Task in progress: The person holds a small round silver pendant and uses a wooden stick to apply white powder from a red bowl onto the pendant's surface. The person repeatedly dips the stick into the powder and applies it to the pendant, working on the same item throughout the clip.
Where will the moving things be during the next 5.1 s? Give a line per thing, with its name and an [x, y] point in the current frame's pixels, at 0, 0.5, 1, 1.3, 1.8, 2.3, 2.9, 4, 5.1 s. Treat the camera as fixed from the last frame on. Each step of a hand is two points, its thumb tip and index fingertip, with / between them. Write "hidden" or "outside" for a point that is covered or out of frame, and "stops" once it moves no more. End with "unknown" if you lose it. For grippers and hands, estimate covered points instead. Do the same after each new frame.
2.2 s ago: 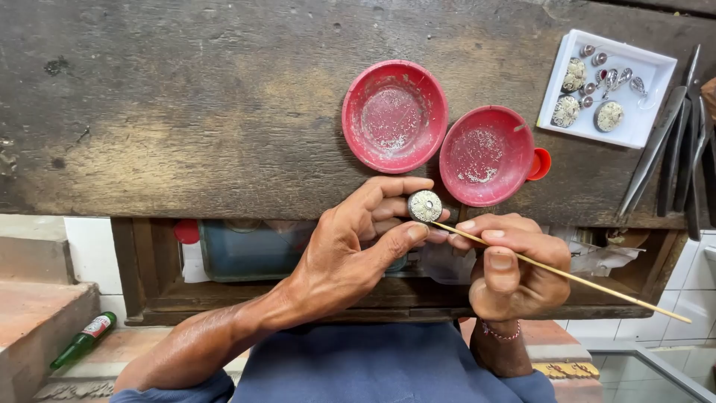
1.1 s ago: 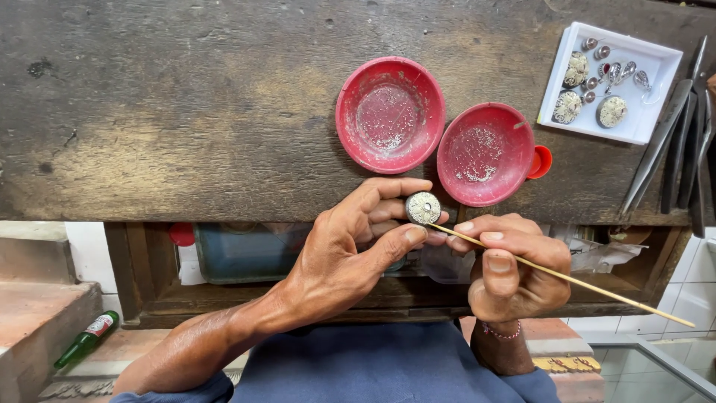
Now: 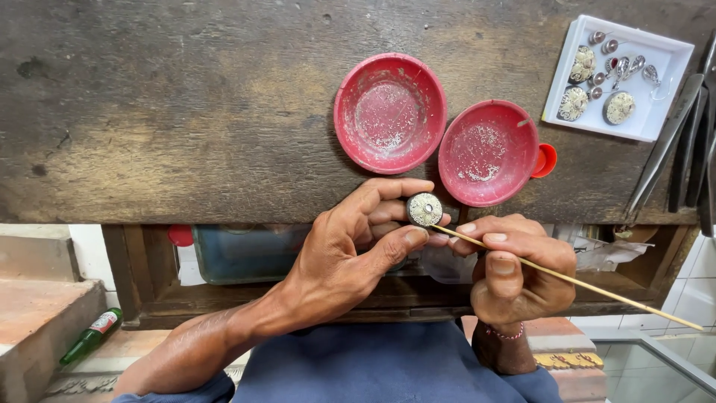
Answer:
thin wooden stick: [566, 276] [569, 275] [570, 273] [572, 270] [578, 274] [573, 276] [672, 237] [667, 239] [582, 290]
right hand: [504, 252]/[499, 239] [504, 246]/[500, 234] [505, 243]/[502, 232] [508, 240]/[504, 231] [514, 244]/[510, 236] [513, 242]/[503, 237] [612, 187]/[602, 180] [609, 188]/[599, 181] [521, 255]/[519, 247]

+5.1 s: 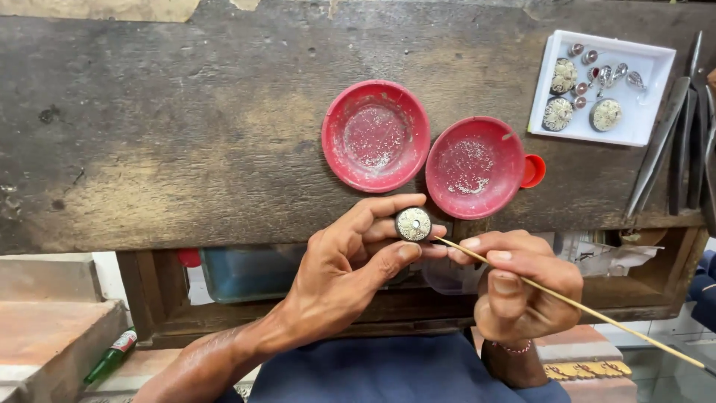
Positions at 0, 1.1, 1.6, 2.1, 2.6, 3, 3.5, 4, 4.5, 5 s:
thin wooden stick: [568, 301] [545, 298] [536, 301] [537, 302] [572, 305] [572, 302] [572, 301] [542, 310] [536, 307] [534, 306]
right hand: [507, 268]/[506, 259] [483, 262]/[476, 254] [480, 266]/[475, 257] [480, 269]/[476, 260] [509, 268]/[508, 261] [506, 263]/[502, 256] [505, 261]/[496, 254] [485, 275]/[486, 265] [479, 271]/[478, 262] [480, 272]/[477, 262]

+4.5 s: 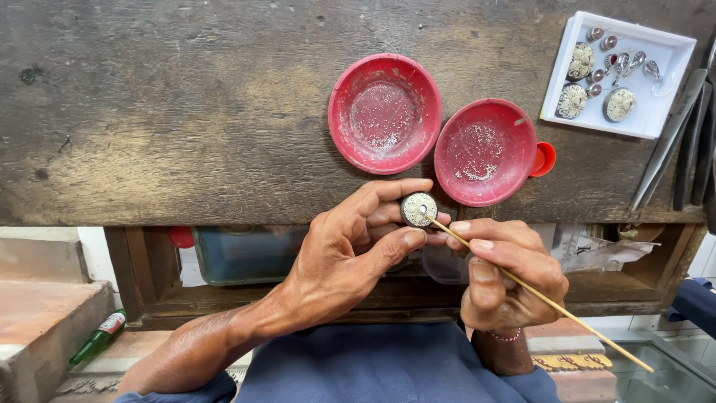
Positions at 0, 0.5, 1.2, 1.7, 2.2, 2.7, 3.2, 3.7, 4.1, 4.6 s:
thin wooden stick: [540, 294] [539, 293] [540, 295] [543, 296] [540, 294] [543, 296] [558, 289] [660, 245] stops
right hand: [484, 257]/[482, 248] [484, 258]/[481, 248] [483, 257]/[482, 248] [486, 258]/[491, 251] [486, 259]/[487, 251] [486, 260]/[486, 251] [505, 256]/[502, 245] [601, 194]/[594, 188] [591, 183]/[585, 179] [597, 186]/[589, 182]

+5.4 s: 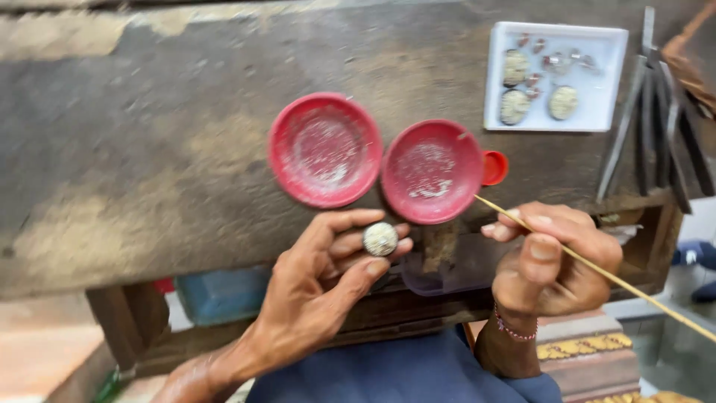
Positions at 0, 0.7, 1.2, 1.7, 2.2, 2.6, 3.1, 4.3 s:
thin wooden stick: [596, 268] [529, 303] [521, 307] [521, 308] [521, 307] [519, 308] [519, 310] [545, 312]
right hand: [543, 236]/[537, 222] [465, 272]/[462, 262] [456, 275]/[456, 264] [453, 272]/[448, 262] [456, 273]/[452, 264] [454, 275]/[450, 266] [451, 272]/[447, 268] [485, 279]/[487, 266]

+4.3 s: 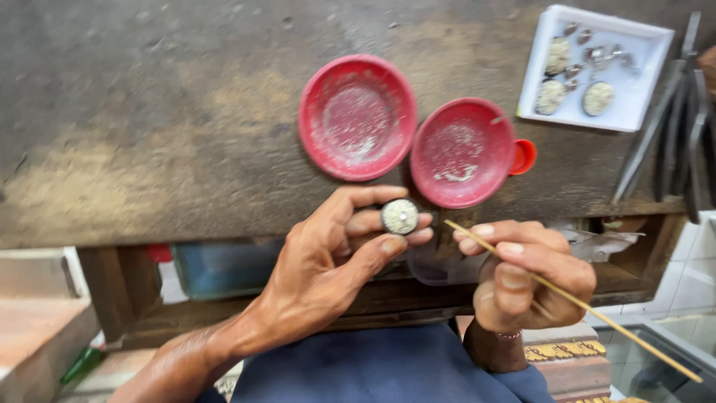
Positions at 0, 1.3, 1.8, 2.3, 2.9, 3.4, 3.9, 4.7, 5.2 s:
thin wooden stick: [573, 300] [625, 248] [642, 258] [579, 291] [553, 287] [550, 285] [550, 289] [545, 293] [542, 297]
right hand: [512, 263]/[513, 252] [569, 190]/[563, 180] [589, 205]/[583, 196] [516, 262]/[508, 249] [481, 253]/[474, 241] [478, 253]/[470, 239] [479, 255]/[473, 242] [478, 255]/[468, 245] [481, 262]/[471, 250]

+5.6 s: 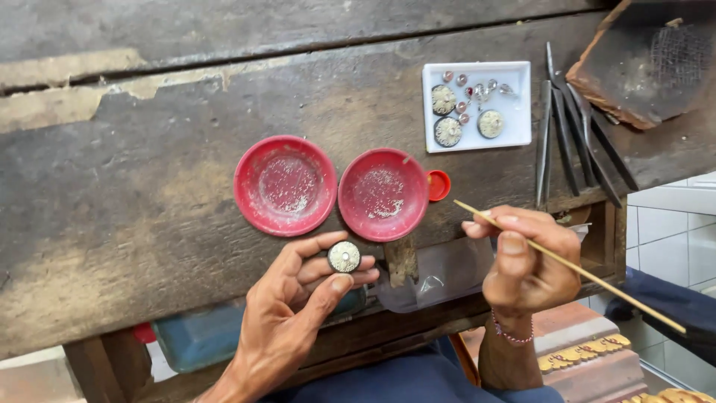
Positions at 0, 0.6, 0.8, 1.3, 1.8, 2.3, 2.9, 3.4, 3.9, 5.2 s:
thin wooden stick: [569, 265] [541, 243] [540, 242] [538, 241] [539, 245] [552, 255] [469, 302] [467, 303] [466, 303] [460, 308]
right hand: [511, 234]/[509, 224] [485, 206]/[482, 202] [481, 203]/[478, 199] [480, 200]/[478, 196] [486, 204]/[482, 198] [497, 220]/[493, 215] [416, 286]/[413, 273] [415, 284]/[409, 271] [413, 279]/[407, 273] [410, 286]/[406, 279]

